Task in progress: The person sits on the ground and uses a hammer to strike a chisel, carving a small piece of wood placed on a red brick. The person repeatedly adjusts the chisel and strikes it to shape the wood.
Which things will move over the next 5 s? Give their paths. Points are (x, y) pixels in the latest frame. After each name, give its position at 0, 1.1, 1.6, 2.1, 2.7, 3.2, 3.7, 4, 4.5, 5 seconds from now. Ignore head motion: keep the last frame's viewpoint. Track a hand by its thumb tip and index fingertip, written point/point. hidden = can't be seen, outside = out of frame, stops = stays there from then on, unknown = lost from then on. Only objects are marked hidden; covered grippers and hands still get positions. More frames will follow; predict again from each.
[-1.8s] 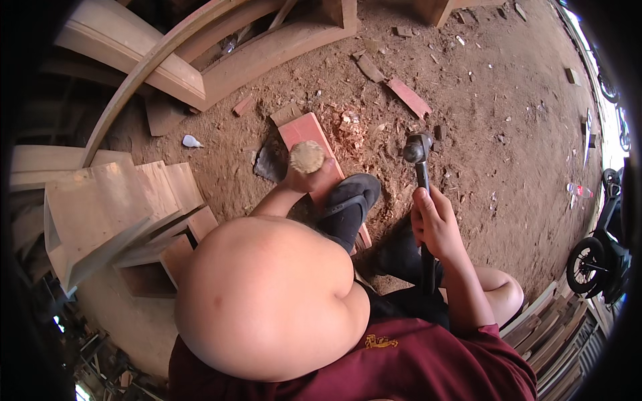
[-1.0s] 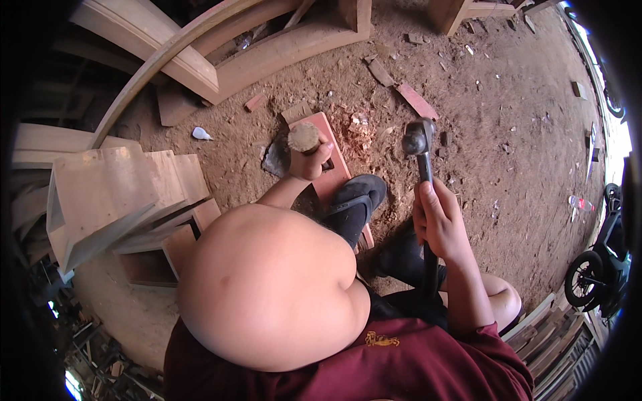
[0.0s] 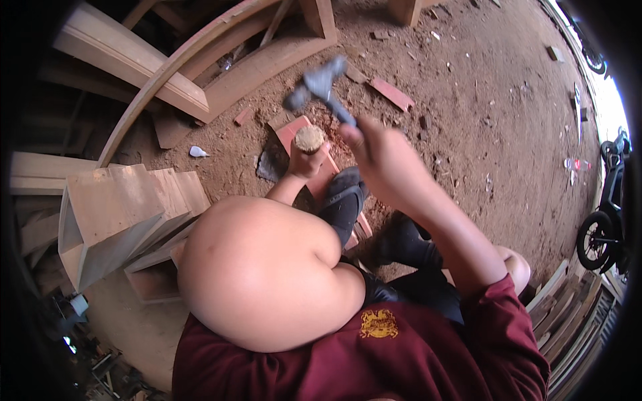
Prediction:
ball-peen hammer with black handle: (347, 119) (410, 169) (403, 159) (377, 137) (336, 89) (314, 151) (350, 157) (405, 194) (409, 170) (404, 131)
chisel with mushroomed wooden handle: (309, 145) (321, 184) (285, 134) (298, 154) (299, 156) (296, 156) (298, 162) (320, 196) (284, 156) (290, 156)
left hand: (327, 149)/(326, 143) (342, 183)/(332, 182) (296, 125)/(295, 132) (316, 150)/(315, 153) (321, 144)/(317, 147) (322, 149)/(318, 152) (320, 155)/(315, 158) (337, 197)/(329, 196) (299, 150)/(298, 155) (311, 153)/(310, 157)
right hand: (347, 130)/(359, 140) (408, 167)/(407, 186) (404, 159)/(401, 179) (381, 140)/(380, 160) (315, 121)/(335, 129) (315, 168)/(328, 164) (346, 161)/(357, 168) (402, 193)/(403, 208) (410, 170)/(407, 189) (409, 128)/(399, 157)

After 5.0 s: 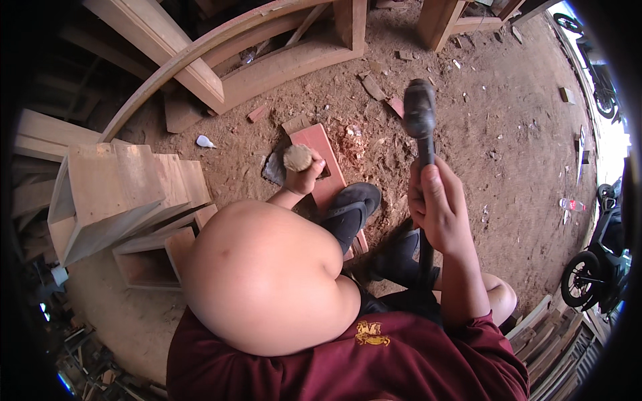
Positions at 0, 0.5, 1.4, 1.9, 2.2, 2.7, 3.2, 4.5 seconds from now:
ball-peen hammer with black handle: (427, 162) (429, 173) (410, 201) (430, 174) (434, 153) (417, 151) (364, 89) (359, 86)
chisel with mushroomed wooden handle: (301, 162) (321, 161) (340, 207) (303, 153) (320, 153) (305, 139) (317, 138) (310, 128)
left hand: (322, 164)/(320, 167) (338, 159)/(337, 159) (358, 216)/(351, 212) (317, 148)/(315, 153) (339, 155)/(336, 157) (316, 130)/(313, 139) (332, 132)/(327, 139) (323, 113)/(317, 123)
right hand: (434, 161)/(417, 185) (434, 174)/(416, 191) (410, 202)/(405, 217) (433, 172)/(423, 192) (440, 149)/(422, 171) (419, 148)/(406, 171) (356, 87)/(365, 102) (325, 64)/(338, 77)

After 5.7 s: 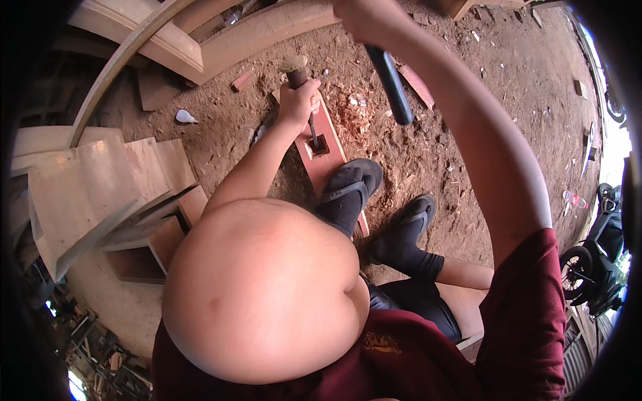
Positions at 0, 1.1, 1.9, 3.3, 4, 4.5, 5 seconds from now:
ball-peen hammer with black handle: (371, 45) (371, 59) (315, 30) (369, 70) (361, 64) (313, 21) (332, 64)
chisel with mushroomed wooden handle: (302, 96) (297, 97) (291, 96) (275, 106) (299, 99) stops
left hand: (318, 80)/(310, 93) (311, 79)/(303, 80) (305, 84)/(300, 88) (274, 76)/(272, 84) (317, 81)/(309, 86) (309, 78)/(304, 90) (310, 81)/(304, 94)
right hand: (336, 17)/(340, 16) outside/(331, 22) (281, 36)/(309, 33) (332, 49)/(349, 66) (316, 23)/(329, 47) (302, 45)/(322, 43) (326, 73)/(338, 61)

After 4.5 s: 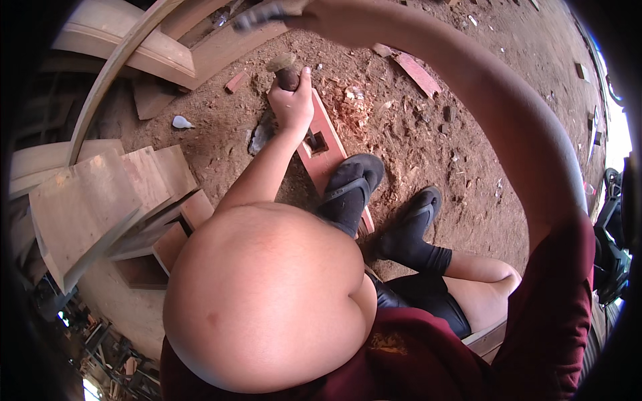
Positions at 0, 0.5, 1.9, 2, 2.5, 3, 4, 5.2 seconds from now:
ball-peen hammer with black handle: (306, 12) (330, 55) (313, 15) (308, 15) (303, 15) (323, 59) (326, 31) (312, 65)
chisel with mushroomed wooden handle: (293, 94) (293, 95) (283, 103) (280, 102) (289, 100) (285, 103) (288, 103) (292, 100)
left hand: (307, 71)/(303, 83) (309, 75)/(303, 88) (294, 79)/(290, 89) (291, 79)/(287, 88) (302, 78)/(297, 88) stops
right hand: (295, 38)/(317, 35) (324, 65)/(336, 53) (290, 28)/(313, 20) (287, 28)/(308, 19) (278, 28)/(284, 11) (312, 71)/(322, 62) (308, 44)/(317, 33) (314, 75)/(319, 61)

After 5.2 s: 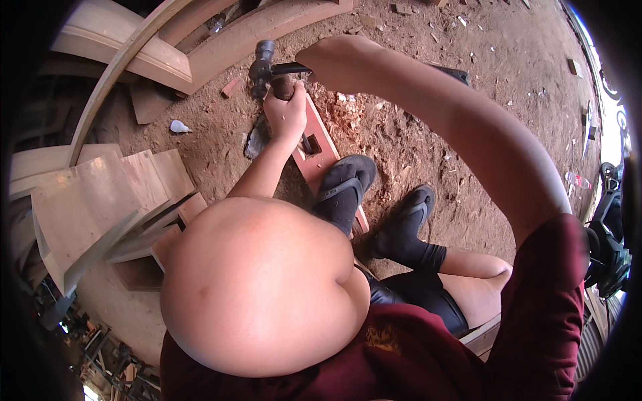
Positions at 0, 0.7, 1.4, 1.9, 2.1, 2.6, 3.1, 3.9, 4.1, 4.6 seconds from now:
ball-peen hammer with black handle: (306, 68) (318, 57) (437, 139) (498, 267) (509, 272) (483, 255) (472, 218) (463, 188) (460, 188) (355, 171)
chisel with mushroomed wooden handle: (287, 102) (282, 106) (285, 101) (172, 110) (42, 143) (220, 100) (278, 137) (286, 146) (302, 156) (302, 144)
left hand: (297, 83)/(292, 95) (291, 84)/(290, 94) (296, 78)/(292, 89) (178, 65)/(171, 73) (57, 67)/(61, 78) (236, 66)/(234, 65) (288, 124)/(286, 127) (307, 138)/(305, 143) (322, 148)/(317, 152) (325, 145)/(322, 142)
right hand: (308, 77)/(313, 63) (310, 70)/(314, 58) (418, 145)/(427, 145) (520, 235)/(514, 243) (537, 236)/(534, 247) (494, 223)/(487, 221) (474, 193)/(470, 190) (466, 184)/(444, 182) (469, 198)/(437, 193) (354, 183)/(369, 183)

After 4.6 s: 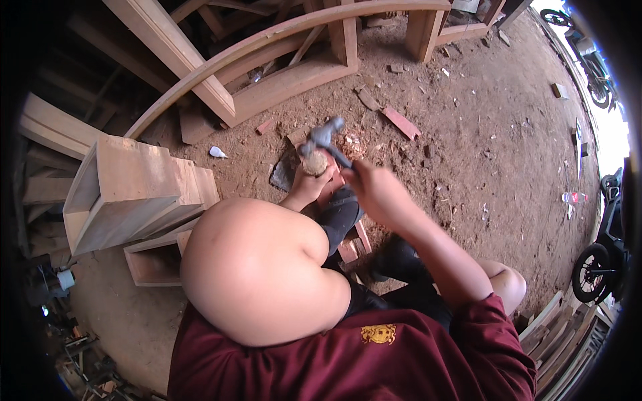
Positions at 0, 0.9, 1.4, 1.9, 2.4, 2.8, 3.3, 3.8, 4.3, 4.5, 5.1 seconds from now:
ball-peen hammer with black handle: (350, 167) (407, 182) (406, 184) (449, 137) (343, 179) (352, 176) (415, 193) (414, 186) stops
chisel with mushroomed wooden handle: (316, 167) (300, 164) (308, 172) (319, 163) (324, 162) (319, 172) (306, 181) (306, 172) (304, 168) (309, 170) (310, 170)
left hand: (333, 169)/(331, 167) (312, 158)/(312, 160) (324, 167)/(322, 171) (334, 163)/(331, 164) (335, 164)/(333, 158) (335, 170)/(332, 167) (326, 175)/(323, 178) (324, 171)/(323, 173) stops
right hand: (349, 173)/(361, 178) (406, 180)/(396, 172) (408, 180)/(396, 176) (458, 117)/(429, 112) (344, 178)/(354, 176) (353, 173)/(362, 183) (418, 181)/(410, 198) (418, 178)/(410, 195) stops

